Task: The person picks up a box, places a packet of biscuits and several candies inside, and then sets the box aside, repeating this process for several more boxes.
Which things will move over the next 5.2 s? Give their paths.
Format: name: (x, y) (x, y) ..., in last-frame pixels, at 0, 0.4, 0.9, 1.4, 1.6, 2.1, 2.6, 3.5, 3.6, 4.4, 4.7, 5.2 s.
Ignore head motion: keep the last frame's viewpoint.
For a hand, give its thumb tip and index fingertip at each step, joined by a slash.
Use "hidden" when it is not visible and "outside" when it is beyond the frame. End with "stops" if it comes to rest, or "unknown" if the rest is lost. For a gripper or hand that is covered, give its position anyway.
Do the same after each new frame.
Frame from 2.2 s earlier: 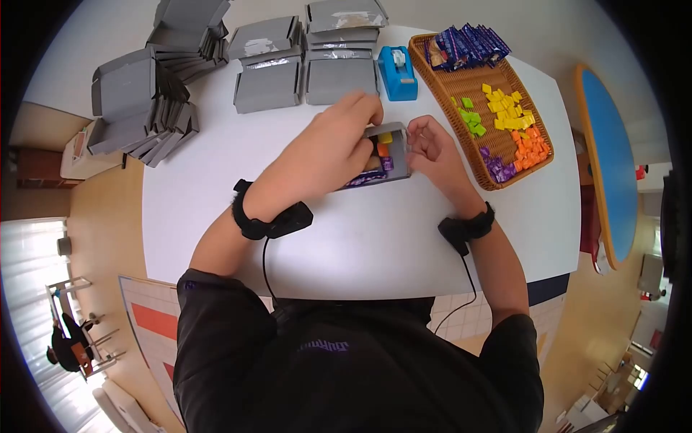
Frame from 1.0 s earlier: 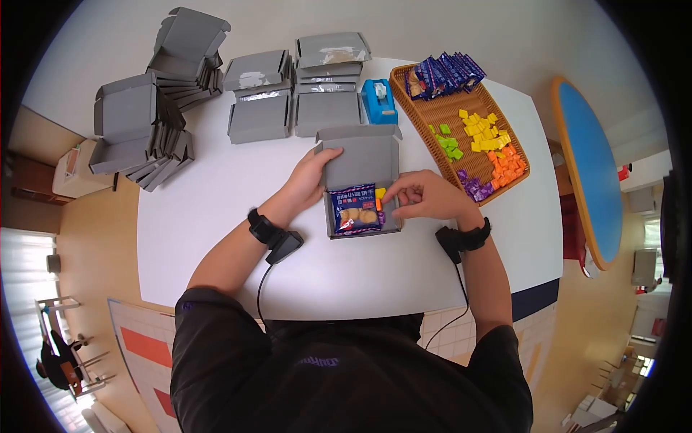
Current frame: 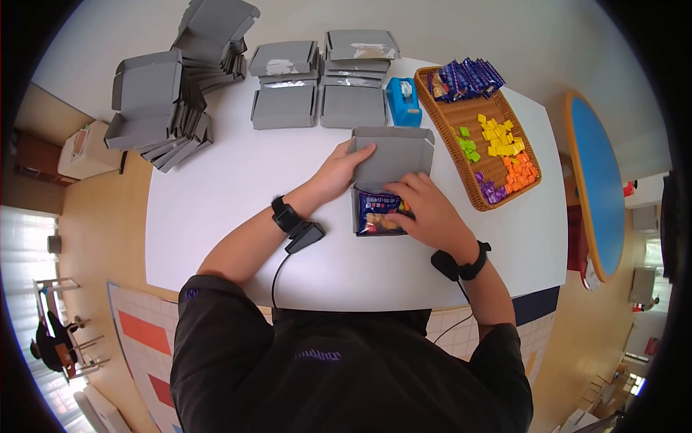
blue biscuit packet: (381, 212) (417, 177) (449, 76) (435, 84) stops
orange candy: (412, 203) (412, 203) (412, 203) (412, 203) (412, 203) (417, 207) (529, 153) hidden hidden hidden hidden hidden
yellow candy: (407, 206) (407, 206) (407, 206) (407, 206) (407, 206) (407, 206) (407, 206) (412, 195) (412, 195) (498, 152) stops
left hand: (373, 143)/(381, 141) (373, 143)/(383, 142) (373, 145)/(380, 142) (376, 150)/(382, 143) (378, 163)/(384, 149) (376, 165)/(383, 151) (376, 166)/(380, 147) (378, 172)/(385, 153) stops
right hand: (393, 218)/(390, 192) (433, 177)/(435, 165) (444, 86)/(450, 85) (450, 114)/(460, 107) (423, 208)/(422, 195) (420, 210)/(417, 202) (526, 155)/(530, 150) (421, 208)/(420, 196) (421, 208)/(417, 195) (507, 152)/(515, 149) (463, 189)/(470, 187) (407, 232)/(410, 214)

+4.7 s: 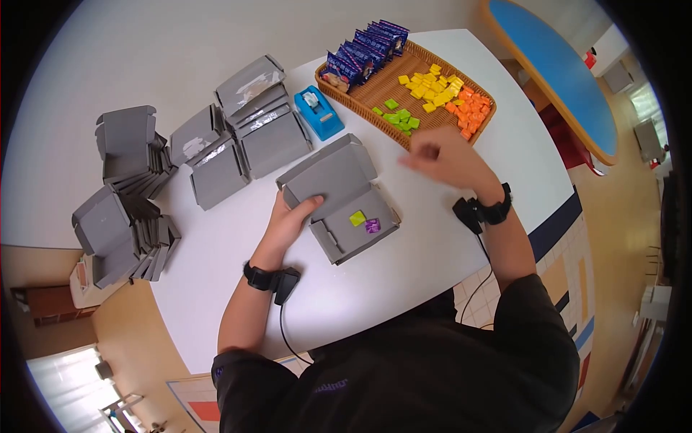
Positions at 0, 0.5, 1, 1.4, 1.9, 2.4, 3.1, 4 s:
gray cardboard box: (337, 200) (335, 200) (341, 202) (343, 202) (341, 204) (344, 202) (350, 197) (176, 288)
purple candy: (373, 225) (373, 226) (433, 130) hidden hidden hidden hidden hidden
green candy: (357, 219) (357, 219) (357, 219) (357, 219) (363, 229) (417, 118) hidden hidden
left hand: (318, 197)/(318, 176) (321, 196)/(321, 177) (319, 197)/(318, 177) (320, 199)/(319, 178) (319, 196)/(323, 181) (321, 197)/(324, 183) (321, 201)/(323, 181) (151, 298)/(137, 296)
right hand: (409, 168)/(415, 161) (375, 238)/(367, 221) (428, 136)/(434, 128) (408, 147)/(415, 142) (377, 232)/(368, 225) (426, 126)/(430, 121) (407, 135)/(408, 130) (364, 223)/(360, 217)

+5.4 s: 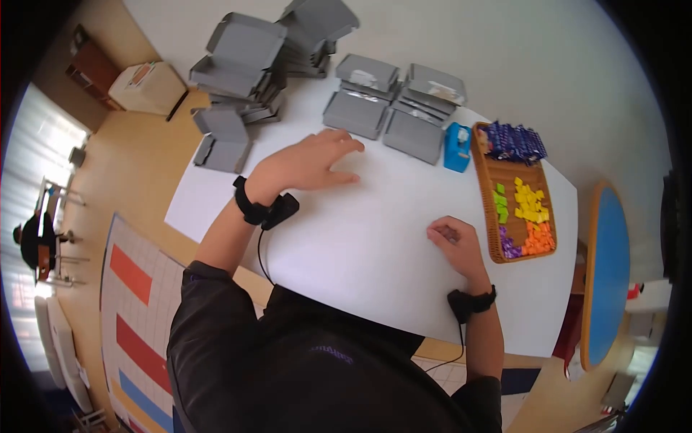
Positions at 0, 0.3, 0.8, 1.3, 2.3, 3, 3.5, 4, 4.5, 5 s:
gray cardboard box with tape: (436, 84) (436, 84) (437, 88) (442, 198) (432, 204) (432, 217) stops
blue biscuit packet: hidden hidden hidden hidden (419, 225) (421, 238) (485, 209) (539, 170) (544, 167) (542, 163)
left hand: (352, 179)/(359, 149) (393, 105)/(403, 72) (428, 102)/(438, 71) (426, 216)/(439, 177) (426, 176)/(425, 173) (420, 189)/(424, 190) stops
right hand: (429, 232)/(429, 232) (431, 236)/(431, 234) (430, 237)/(432, 235) (471, 219)/(473, 210) (449, 232)/(450, 226) (433, 250)/(436, 231) (492, 222)/(502, 214) (546, 182)/(547, 180) (552, 182)/(556, 182) (532, 178)/(534, 171)

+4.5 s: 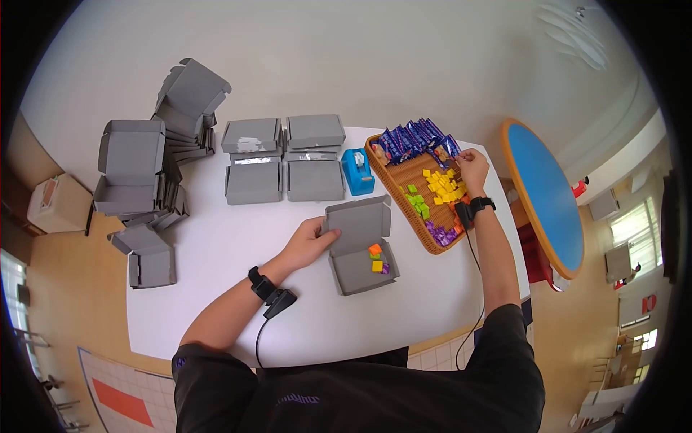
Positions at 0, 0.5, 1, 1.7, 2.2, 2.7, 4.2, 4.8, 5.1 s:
right hand: (457, 157)/(461, 155) (437, 166)/(437, 159) (441, 180)/(435, 177) (438, 185)/(436, 179) (398, 242)/(397, 236) (392, 269)/(390, 256) (385, 259)/(383, 245) (386, 265)/(379, 250) (386, 265)/(381, 255)

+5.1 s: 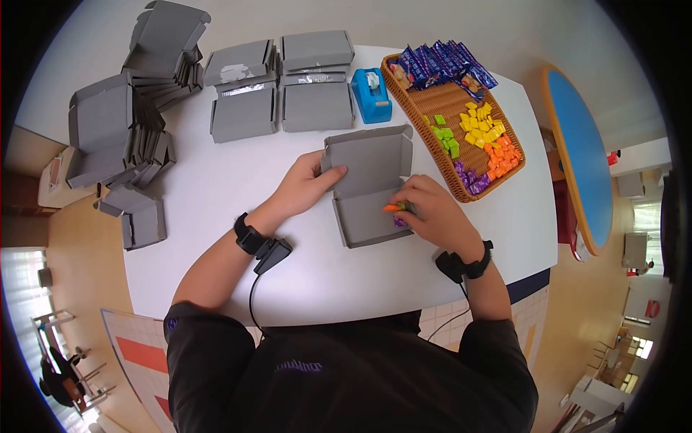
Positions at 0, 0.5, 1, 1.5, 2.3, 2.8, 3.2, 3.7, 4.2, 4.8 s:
orange candy: (390, 208) (390, 219) (390, 219) (390, 219) (488, 149) hidden hidden hidden hidden hidden
green candy: (401, 206) (404, 209) (457, 141) hidden hidden hidden hidden hidden hidden hidden
purple candy: (399, 221) (399, 221) (399, 221) (399, 221) (399, 221) (399, 221) (407, 220) (473, 171) hidden hidden
right hand: (402, 214)/(396, 202) (406, 215)/(398, 202) (463, 145)/(464, 142) (432, 181)/(433, 171) (487, 155)/(492, 147) (509, 150)/(514, 147) (408, 227)/(407, 216) (472, 170)/(474, 168) (470, 164)/(474, 159) (466, 159)/(470, 158)

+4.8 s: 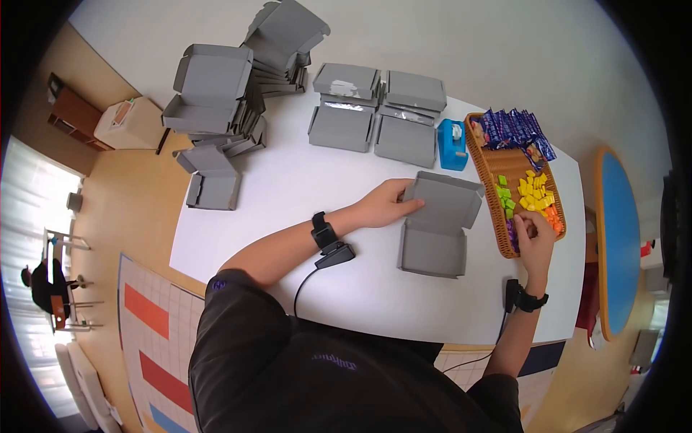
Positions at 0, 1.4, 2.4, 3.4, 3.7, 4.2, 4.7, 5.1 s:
gray cardboard box with tape: (438, 225) (439, 235) (186, 189) (205, 176) stops
gray cardboard box with torn patch: (346, 81) (346, 81) (346, 81) (346, 81) (354, 80) (391, 144) (442, 241) (438, 245)
left hand: (423, 203)/(426, 196) (408, 297)/(436, 276) (186, 243)/(187, 233) (342, 198)/(356, 173) (349, 94)/(370, 59) (387, 169)/(420, 118) (435, 266)/(446, 232) (435, 263)/(450, 237)
right hand: (518, 219)/(521, 218) (525, 218)/(528, 216) (513, 219)/(516, 219) (513, 221)/(516, 221) (515, 221)/(519, 222) (512, 227)/(516, 225) (469, 249)/(467, 239) (467, 250)/(471, 234)

